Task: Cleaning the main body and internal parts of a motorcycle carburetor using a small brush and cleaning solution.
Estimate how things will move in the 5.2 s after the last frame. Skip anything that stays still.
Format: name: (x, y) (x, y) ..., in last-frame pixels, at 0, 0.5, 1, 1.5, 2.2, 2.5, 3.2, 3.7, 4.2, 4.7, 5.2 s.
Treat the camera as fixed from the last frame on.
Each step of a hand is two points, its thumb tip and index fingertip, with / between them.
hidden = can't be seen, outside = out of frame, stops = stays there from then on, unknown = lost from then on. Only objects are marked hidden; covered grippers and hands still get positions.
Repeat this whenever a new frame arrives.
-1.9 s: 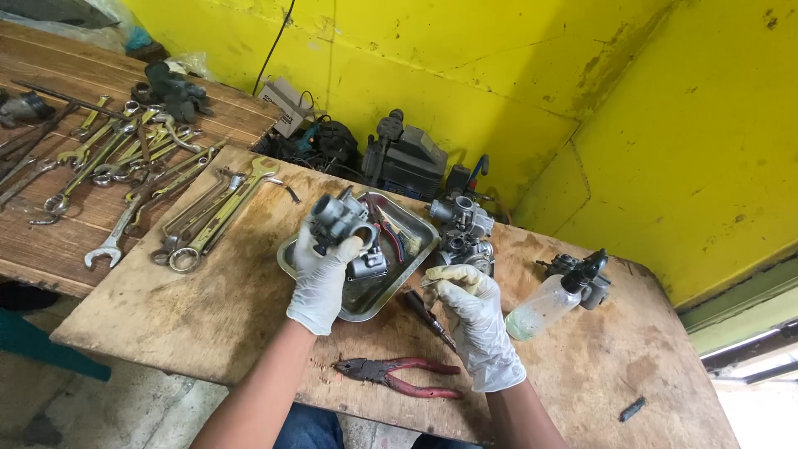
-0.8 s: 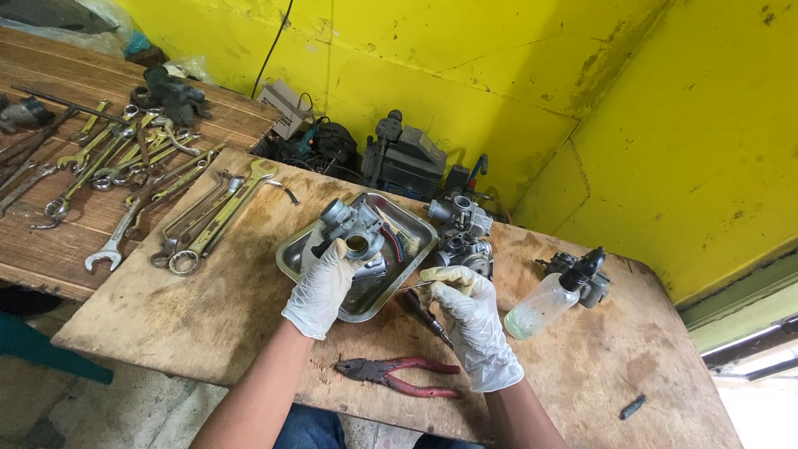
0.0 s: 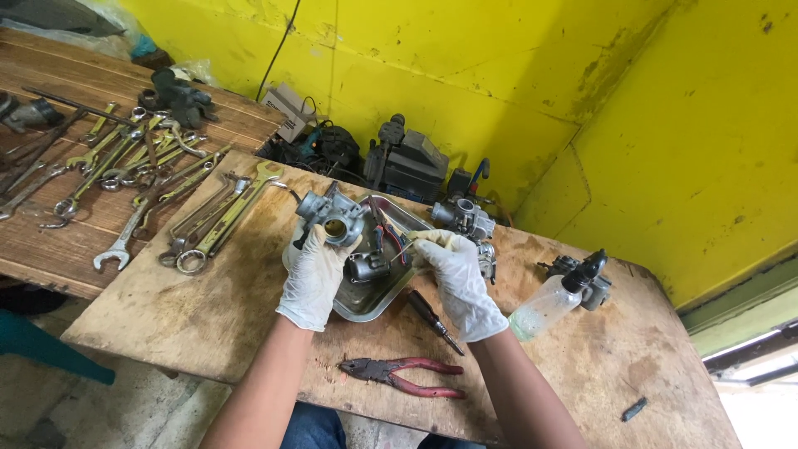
gray metal carburetor body: (332, 216) (330, 215) (331, 217) (343, 225) (356, 233) (332, 221) (330, 219) (344, 226) (352, 238) (347, 238) (372, 241)
thin metal jet needle: (403, 251) (386, 231) hidden hidden hidden hidden hidden hidden hidden hidden hidden
brass cylindrical throttle slide: (335, 228) (336, 228) (338, 230) (357, 245) (386, 267) (402, 263) hidden hidden hidden hidden hidden
left hand: (315, 224)/(319, 205) (320, 222)/(324, 206) (320, 222)/(323, 202) (360, 235)/(334, 211) (388, 248)/(358, 214) (342, 219)/(321, 209) (340, 213)/(320, 205) (341, 214)/(334, 204) (333, 225)/(336, 214) (320, 228)/(343, 220) (333, 223)/(358, 215)
right hand: (411, 245)/(412, 238) (393, 221)/(392, 214) (383, 237)/(381, 217) (370, 290)/(365, 251) (392, 271)/(394, 276) (394, 272)/(403, 272) (383, 234)/(381, 224) (417, 291)/(419, 282) (414, 304)/(424, 293) (414, 295)/(427, 266) (363, 272)/(388, 239)

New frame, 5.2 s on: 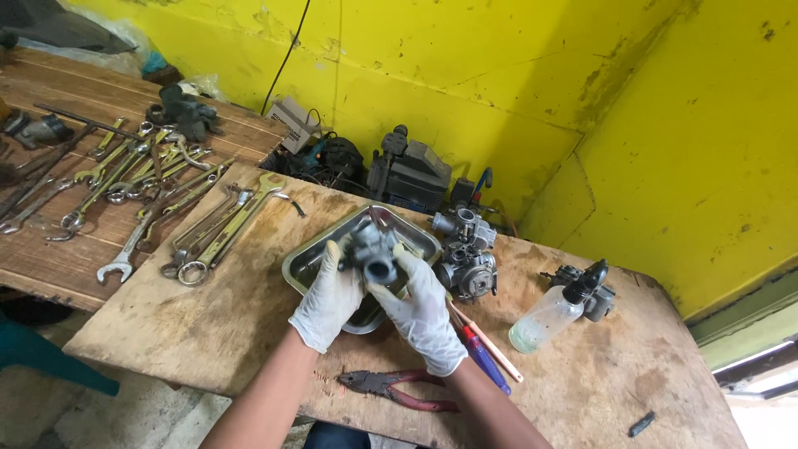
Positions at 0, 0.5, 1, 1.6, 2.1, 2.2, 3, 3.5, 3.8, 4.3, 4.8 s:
gray metal carburetor body: (372, 252) (366, 282) (367, 283) (398, 255) (417, 245) (418, 245) (414, 247) (403, 251) (402, 252) (404, 257) (402, 259)
left hand: (332, 234)/(358, 227) (335, 253)/(359, 245) (337, 255)/(358, 248) (333, 240)/(383, 239) (344, 239)/(398, 238) (346, 239)/(399, 238) (356, 246)/(399, 241) (363, 251)/(393, 240) (365, 252)/(388, 237) (362, 250)/(384, 234) (364, 245)/(383, 233)
right hand: (363, 283)/(387, 250) (382, 300)/(393, 286) (387, 300)/(392, 287) (386, 284)/(407, 260) (427, 264)/(426, 260) (425, 265)/(425, 260) (423, 268)/(424, 262) (405, 275)/(417, 257) (402, 273)/(416, 252) (419, 271)/(419, 259) (426, 269)/(420, 265)

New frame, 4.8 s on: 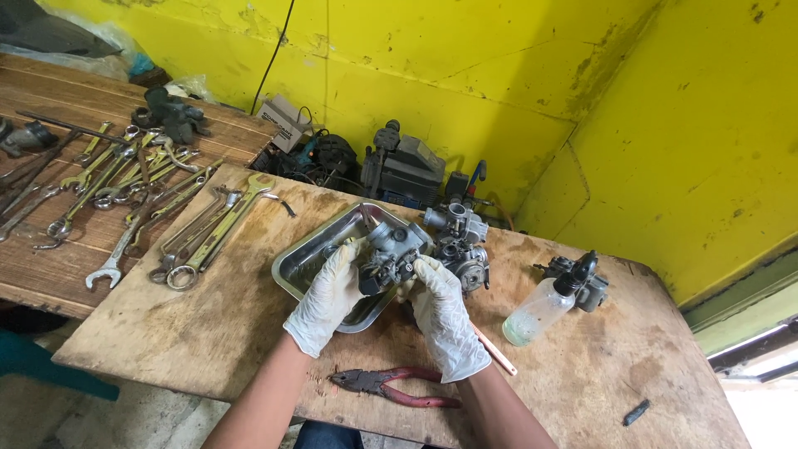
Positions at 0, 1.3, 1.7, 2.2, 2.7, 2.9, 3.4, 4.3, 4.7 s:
gray metal carburetor body: (391, 254) (396, 262) (394, 260) (390, 262) (383, 266) (379, 266) (377, 237) (372, 242) (374, 245)
black plastic carburetor float: (370, 283) (386, 284) (385, 274) (383, 275) (375, 278) (373, 279) (375, 252) (364, 255) hidden
left hand: (351, 242)/(371, 230) (375, 266)/(378, 257) (379, 284)/(377, 281) (379, 260)/(369, 278) (362, 258)/(359, 271) (365, 260)/(351, 258) (375, 226)/(369, 230) (380, 232)/(372, 218) (386, 245)/(375, 223)
right hand: (417, 265)/(410, 260) (430, 248)/(418, 275) (427, 250)/(409, 273) (444, 284)/(385, 287) (412, 264)/(377, 303) (407, 262)/(380, 294) (389, 241)/(376, 277) (350, 281)/(362, 285) (377, 260)/(395, 211)

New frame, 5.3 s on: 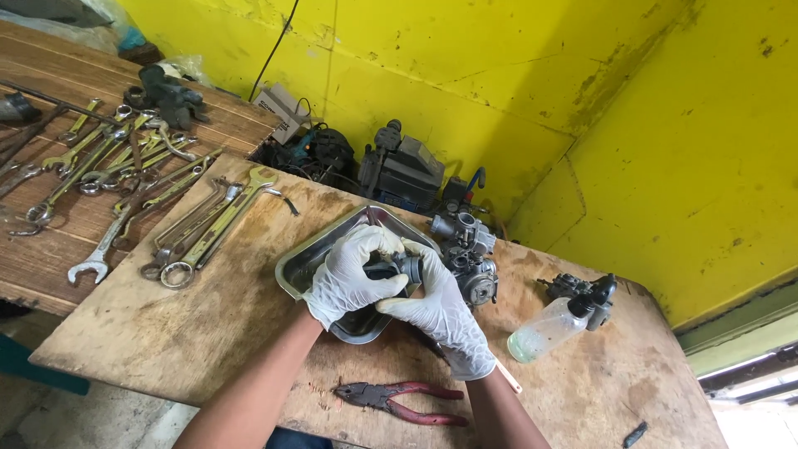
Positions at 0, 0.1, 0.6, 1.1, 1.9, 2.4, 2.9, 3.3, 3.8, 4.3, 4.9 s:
gray metal carburetor body: (393, 269) (393, 270) (406, 271) (412, 273) (394, 277) (373, 254) (380, 259) (391, 267) (380, 266) (377, 261) (381, 259)
screwdriver with blue and red handle: (479, 361) (479, 361) (479, 361) (479, 361) (479, 361) (479, 361) (471, 343) (504, 304) (426, 263) (431, 242) (436, 233)
left hand: (406, 275)/(397, 259) (407, 277)/(393, 263) (378, 249)/(391, 223) (417, 301)/(413, 229) (412, 261)/(412, 246) (372, 240)/(378, 228) (394, 263)/(382, 230) (411, 288)/(397, 252) (414, 286)/(392, 248) (405, 279)/(385, 242) (402, 281)/(381, 243)
right hand: (372, 306)/(395, 231) (373, 306)/(391, 241) (393, 299)/(415, 233) (390, 299)/(416, 237) (408, 255)/(406, 229) (449, 341)/(465, 336) (470, 351)/(479, 350) (506, 304)/(509, 293) (419, 260)/(432, 245) (428, 238)/(432, 228) (435, 231)/(442, 223)

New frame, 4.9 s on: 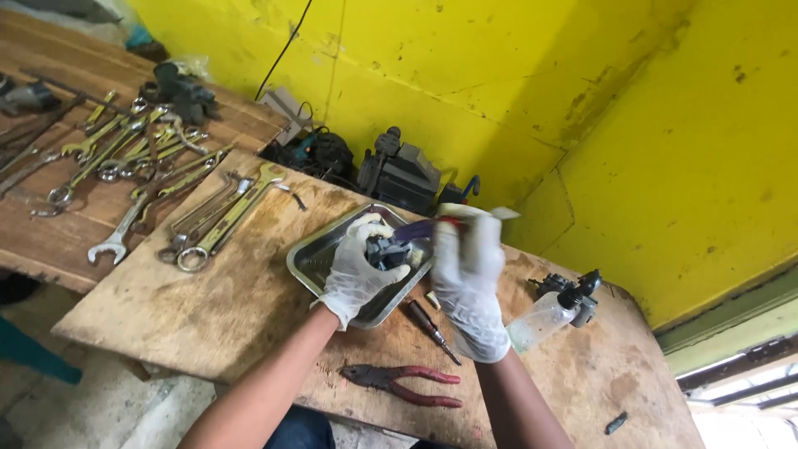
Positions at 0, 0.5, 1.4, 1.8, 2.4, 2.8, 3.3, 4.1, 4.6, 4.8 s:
screwdriver with blue and red handle: (443, 223) (427, 235) (419, 251) (428, 253) (463, 272) (403, 297) (410, 291) (445, 326) (446, 287) (443, 270)
left hand: (405, 273)/(387, 237) (411, 278)/(395, 239) (412, 280)/(396, 242) (415, 274)/(400, 243) (403, 245)/(385, 229) (373, 229)/(367, 223) (367, 229)/(363, 229) (367, 242)/(372, 233) (376, 250)/(377, 233) (376, 245)/(379, 237)
right hand: (441, 223)/(448, 215) (434, 232)/(436, 226) (419, 249)/(418, 238) (425, 250)/(427, 239) (466, 255)/(457, 255) (376, 280)/(373, 278) (398, 287)/(385, 295) (438, 308)/(423, 297) (442, 286)/(436, 279) (442, 266)/(438, 262)

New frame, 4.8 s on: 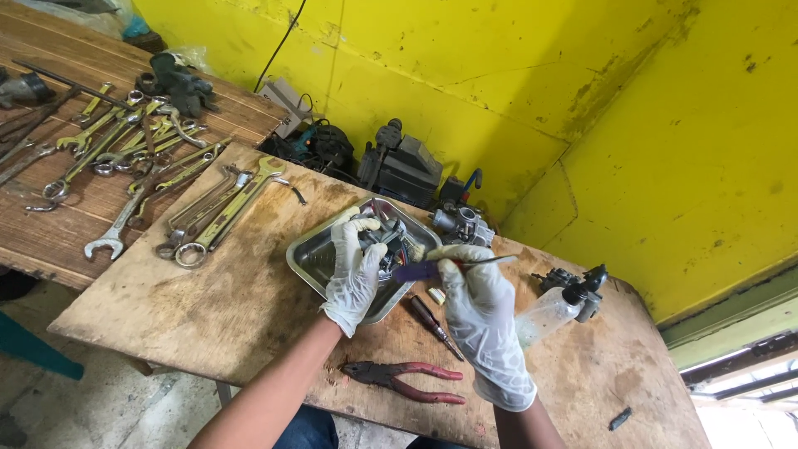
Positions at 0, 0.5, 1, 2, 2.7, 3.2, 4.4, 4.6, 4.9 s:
gray metal carburetor body: (383, 239) (385, 237) (381, 235) (375, 243) (370, 242) (366, 238) (363, 231) stops
screwdriver with blue and red handle: (446, 266) (416, 267) (425, 273) (404, 268) (402, 277) (414, 273) (437, 297) (434, 295) (436, 302)
left hand: (378, 240)/(381, 231) (383, 249)/(377, 232) (383, 246)/(377, 235) (358, 233)/(361, 223) (350, 227)/(353, 219) (347, 227)/(347, 217) (340, 225)/(343, 217) stops
right hand: (445, 262)/(441, 258) (419, 261)/(414, 258) (435, 272)/(433, 265) (383, 271)/(398, 255) (390, 282)/(399, 277) (376, 280)/(390, 272) (411, 275)/(420, 269) (407, 274)/(419, 272) (426, 261)/(417, 263)

